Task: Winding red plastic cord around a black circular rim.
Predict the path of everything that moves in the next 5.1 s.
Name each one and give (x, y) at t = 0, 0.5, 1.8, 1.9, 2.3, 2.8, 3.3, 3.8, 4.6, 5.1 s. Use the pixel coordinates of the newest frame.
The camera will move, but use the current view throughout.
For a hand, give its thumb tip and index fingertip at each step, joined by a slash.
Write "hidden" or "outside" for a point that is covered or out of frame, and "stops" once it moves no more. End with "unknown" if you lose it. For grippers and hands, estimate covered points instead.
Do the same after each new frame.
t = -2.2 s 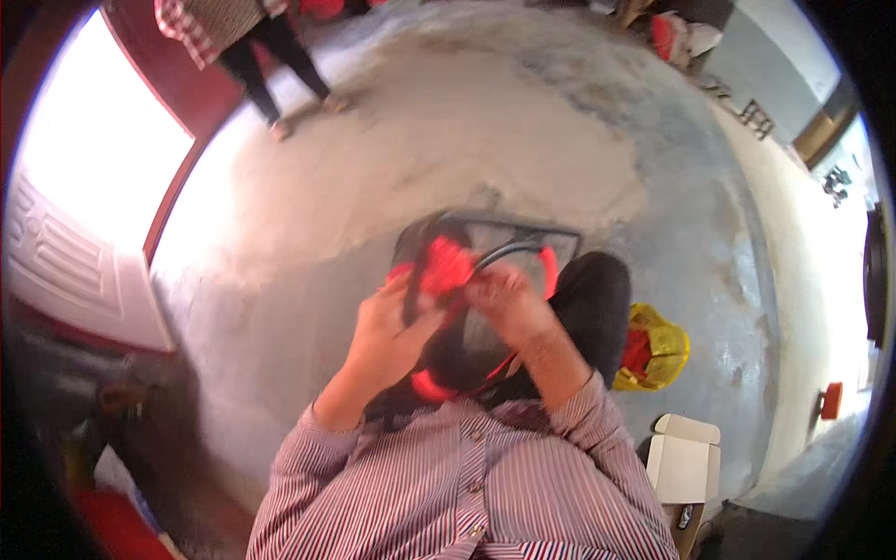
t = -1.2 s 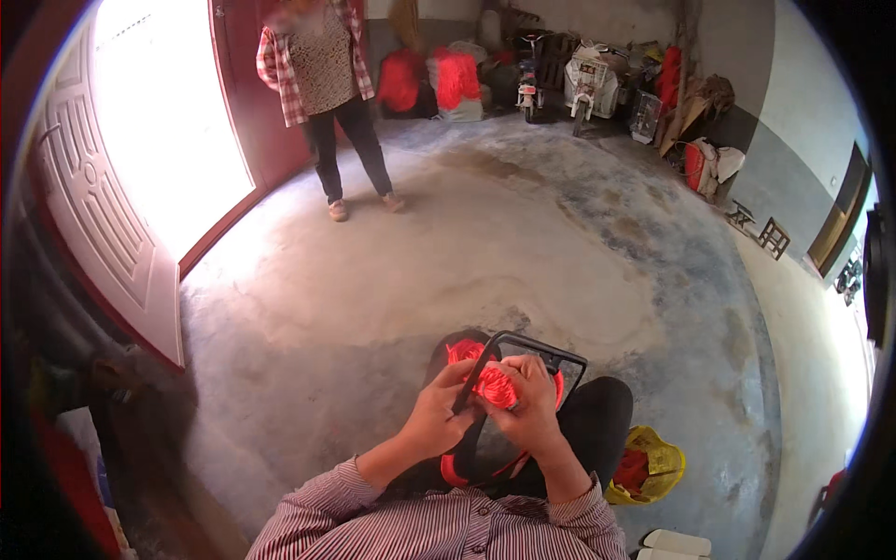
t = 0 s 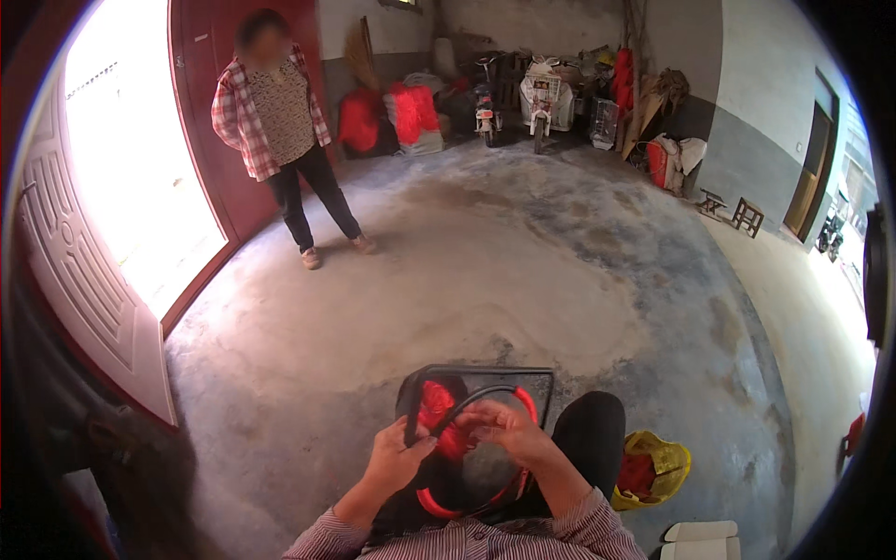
black plastic frame with circular rim: (477, 447) (453, 445) (455, 442) (459, 442) (458, 440) (470, 442) (476, 446) (459, 445) (478, 449) (486, 448)
bundle of red plastic cord: (442, 417) (423, 417) (426, 414) (430, 416) (429, 412) (441, 407) (443, 409) (526, 457) (445, 417) (465, 415)
left hand: (432, 443)/(427, 445) (413, 446)/(410, 447) (417, 443)/(414, 443) (420, 444)/(416, 444) (421, 442)/(417, 444) (432, 441)/(431, 438) (442, 445)/(447, 427) (415, 432)/(419, 434) (435, 448)/(430, 445) (454, 446)/(459, 422)
right hand: (475, 423)/(466, 409) (454, 186)/(476, 157) (402, 226)/(420, 196) (388, 225)/(404, 192) (402, 263)/(401, 241) (458, 390)/(460, 377) (449, 425)/(456, 396) (552, 448)/(516, 428) (459, 423)/(451, 405) (467, 430)/(473, 397)

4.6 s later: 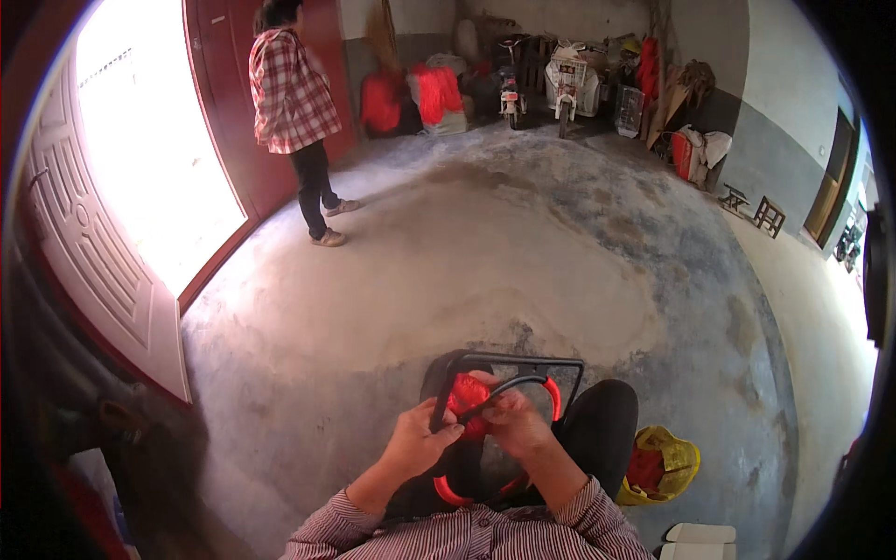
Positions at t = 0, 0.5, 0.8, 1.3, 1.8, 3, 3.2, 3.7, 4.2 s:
black plastic frame with circular rim: (500, 434) (509, 433) (510, 428) (511, 424) (520, 427) (481, 425) (468, 422) (482, 426) (494, 432)
bundle of red plastic cord: (468, 400) (490, 399) (592, 417) (527, 429) (493, 391) (582, 444) (556, 478) (541, 441) (470, 396)
left hand: (457, 432)/(451, 428) (476, 430)/(483, 406) (468, 416)/(469, 416) (470, 413)/(468, 425) (480, 428)/(475, 424) (430, 415)/(437, 409) (414, 408)/(422, 400) (435, 414)/(433, 421) (469, 426)/(470, 401)
right hand: (481, 407)/(475, 388) (491, 414)/(499, 381) (614, 402)/(581, 390) (527, 407)/(524, 404) (516, 405)/(511, 378) (610, 417)/(561, 418) (575, 453)/(544, 448) (530, 427)/(542, 425) (504, 408)/(503, 391)

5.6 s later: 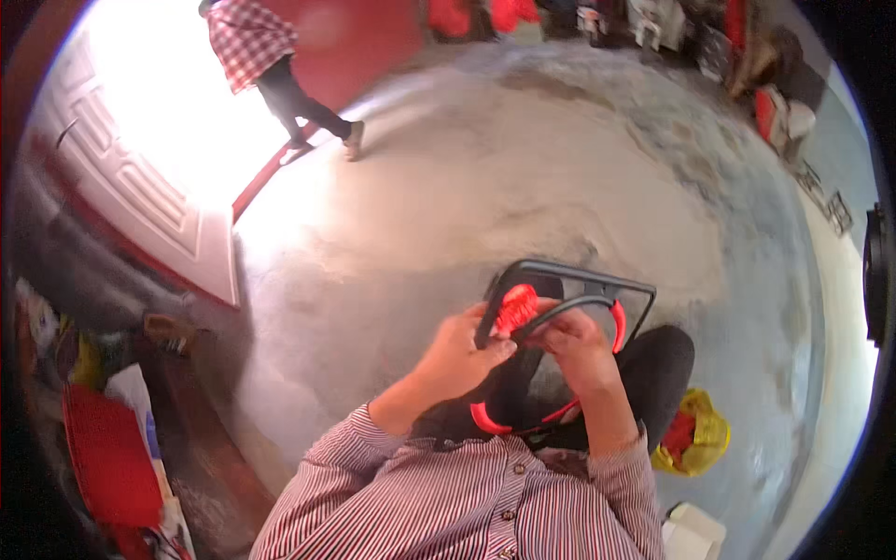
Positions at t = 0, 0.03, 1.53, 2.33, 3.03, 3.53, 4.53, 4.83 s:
black plastic frame with circular rim: (549, 357) (546, 359) (548, 365) (530, 354) (556, 364) (545, 357) (561, 369) (558, 364)
bundle of red plastic cord: (517, 309) (517, 310) (538, 305) (577, 432) (532, 306) (642, 366) (550, 307) (560, 321)
left hand: (508, 344)/(511, 318) (508, 342)/(512, 316) (526, 345)/(528, 314) (496, 326)/(497, 333) (522, 344)/(525, 332) (512, 329)/(513, 324) (525, 348)/(526, 334) (523, 333)/(534, 304)
right hand: (542, 326)/(534, 316) (545, 329)/(540, 316) (581, 338)/(578, 317) (593, 398)/(579, 392) (567, 334)/(571, 310) (665, 355)/(647, 325) (556, 332)/(570, 308) (564, 338)/(589, 307)

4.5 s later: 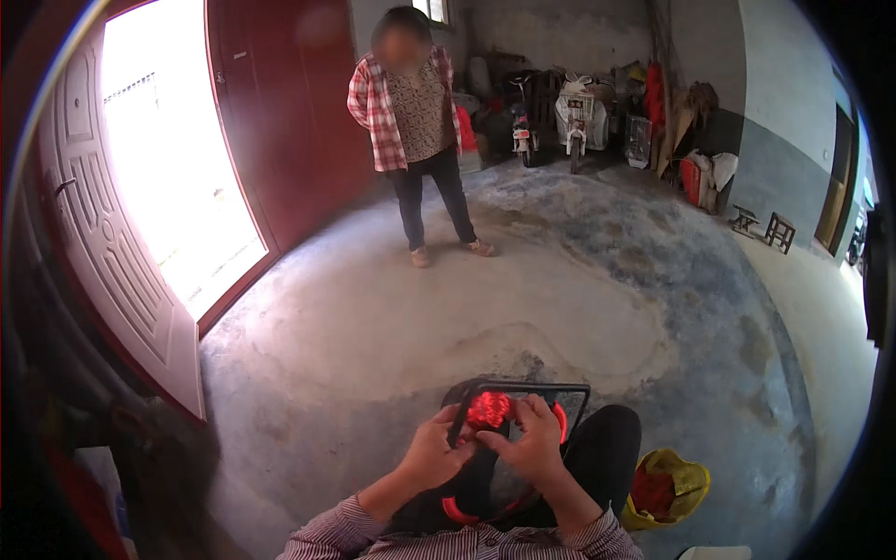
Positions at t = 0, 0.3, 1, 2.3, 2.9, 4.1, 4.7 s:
black plastic frame with circular rim: (507, 458) (503, 454) (485, 450) (493, 448) (480, 441) (507, 451) (484, 439)
bundle of red plastic cord: (489, 410) (491, 416) (569, 455) (428, 425) (598, 443) (470, 434) (619, 414)
left hand: (472, 446)/(471, 434) (468, 434)/(473, 409) (438, 428)/(443, 435) (427, 421)/(459, 435) (406, 419)/(444, 423) (449, 429)/(485, 451) (421, 424)/(447, 429)
right hand: (496, 429)/(505, 408) (498, 429)/(512, 402) (577, 436)/(569, 431) (481, 445)/(484, 419) (640, 410)/(611, 398) (511, 440)/(508, 411) (654, 400)/(630, 387)

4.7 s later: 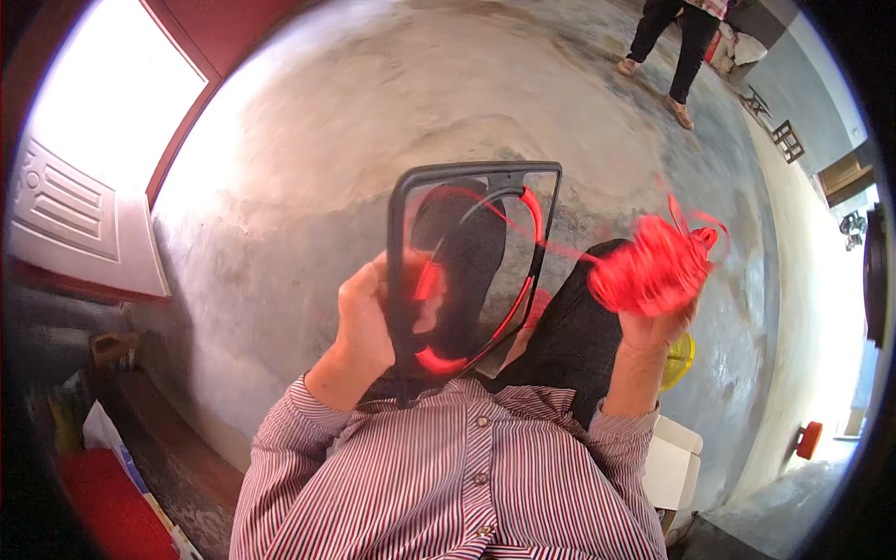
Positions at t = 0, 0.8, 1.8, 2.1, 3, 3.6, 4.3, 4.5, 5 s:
black plastic frame with circular rim: (476, 277) (486, 273) (522, 290) (479, 269) (548, 315) (527, 291) (479, 265) (495, 274) (507, 279)
bundle of red plastic cord: (652, 266) (519, 308) (493, 264) (699, 315) (491, 254) (462, 274) (528, 315) (510, 290) (470, 254)
left hand: (384, 256)/(422, 262) (426, 263)/(457, 261) (434, 265)/(469, 275) (375, 236)/(408, 257) (472, 286)/(500, 290) (434, 247)/(475, 271) (415, 243)/(451, 265) (439, 252)/(463, 248) (452, 271)/(473, 264)
right hand: (697, 264)/(671, 234) (505, 303)/(525, 285) (513, 295)/(525, 251) (726, 289)/(711, 281) (504, 270)/(499, 245) (490, 328)/(505, 268) (525, 325)/(546, 306) (509, 301)/(529, 279) (516, 303)/(522, 245)

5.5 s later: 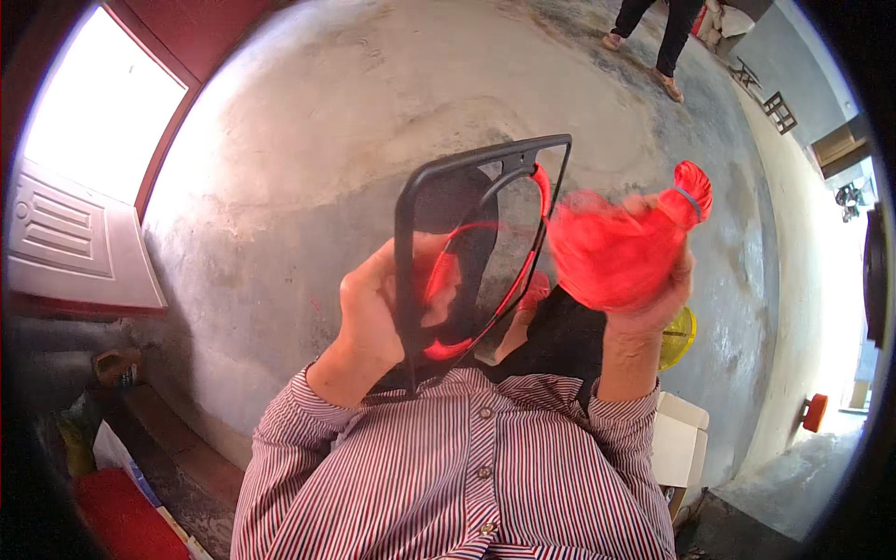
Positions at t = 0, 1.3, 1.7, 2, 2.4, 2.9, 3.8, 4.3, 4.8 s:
black plastic frame with circular rim: (479, 260) (515, 270) (472, 254) (458, 253) (515, 268) (499, 268) (492, 266) (556, 303) (502, 267)
bundle of red plastic cord: (624, 242) (461, 251) (624, 281) (550, 299) (476, 235) (437, 236) (524, 267) (465, 265) (447, 251)
left hand: (393, 238)/(432, 250) (435, 247)/(467, 251) (388, 226)/(426, 240) (399, 231)/(422, 256) (454, 272)/(473, 257) (432, 261)/(461, 259) (434, 256)/(445, 272) (453, 267)/(508, 287) (430, 262)/(446, 258)
right hand: (678, 245)/(658, 198) (504, 314)/(520, 237) (671, 264)/(636, 237) (557, 278)/(560, 262) (481, 241)/(493, 214) (499, 283)/(502, 232) (523, 265)/(549, 244) (512, 279)/(505, 237) (471, 319)/(491, 249)

